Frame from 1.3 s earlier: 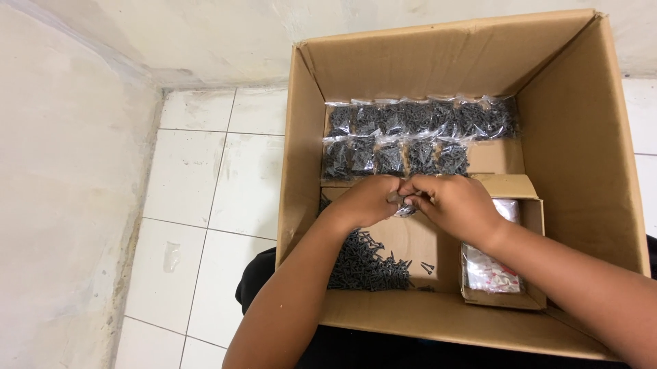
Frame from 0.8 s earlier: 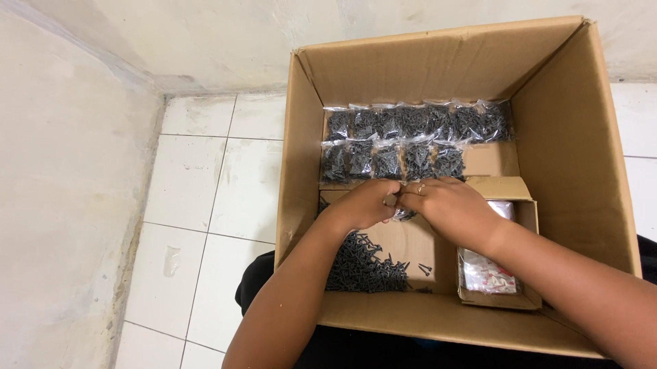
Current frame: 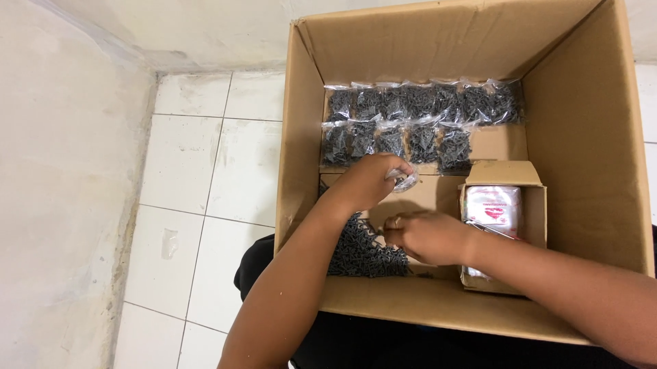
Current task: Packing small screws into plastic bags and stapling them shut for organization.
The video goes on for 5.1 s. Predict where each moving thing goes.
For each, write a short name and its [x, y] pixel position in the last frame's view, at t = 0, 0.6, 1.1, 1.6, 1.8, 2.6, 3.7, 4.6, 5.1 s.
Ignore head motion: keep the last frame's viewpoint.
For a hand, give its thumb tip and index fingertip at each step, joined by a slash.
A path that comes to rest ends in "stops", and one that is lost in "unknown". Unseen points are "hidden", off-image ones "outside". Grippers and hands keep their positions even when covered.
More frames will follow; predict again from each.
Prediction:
small clear plastic bag of screws: [403, 180] [406, 184] [401, 190] [405, 193] [405, 192] [399, 191] [398, 196] stops
left hand: [390, 180]/[408, 174] [392, 181]/[412, 178] [396, 186]/[407, 183] [394, 192]/[400, 190] [394, 190]/[404, 189] [388, 191]/[407, 188] [396, 195]/[405, 194] [400, 199]/[407, 190] [393, 195]/[408, 187]
right hand: [406, 243]/[394, 241] [406, 247]/[383, 239] [412, 193]/[408, 178] [415, 186]/[414, 183] [419, 188]/[415, 181] [423, 252]/[430, 251] [408, 198]/[405, 188] [419, 197]/[416, 184] [416, 204]/[422, 201]

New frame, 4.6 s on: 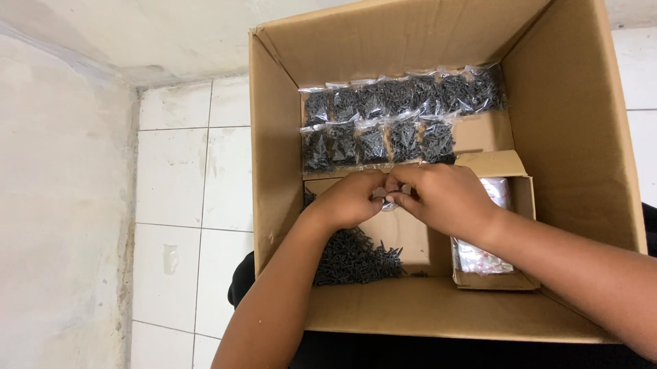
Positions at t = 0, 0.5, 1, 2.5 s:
small clear plastic bag of screws: [386, 200] [384, 201] [378, 190] [377, 189]
left hand: [380, 203]/[388, 192] [373, 200]/[388, 188] [362, 188]/[384, 182] [360, 187]/[382, 184]
right hand: [398, 200]/[395, 187] [396, 208]/[403, 203] [408, 263]/[411, 262] [383, 268]/[369, 243]

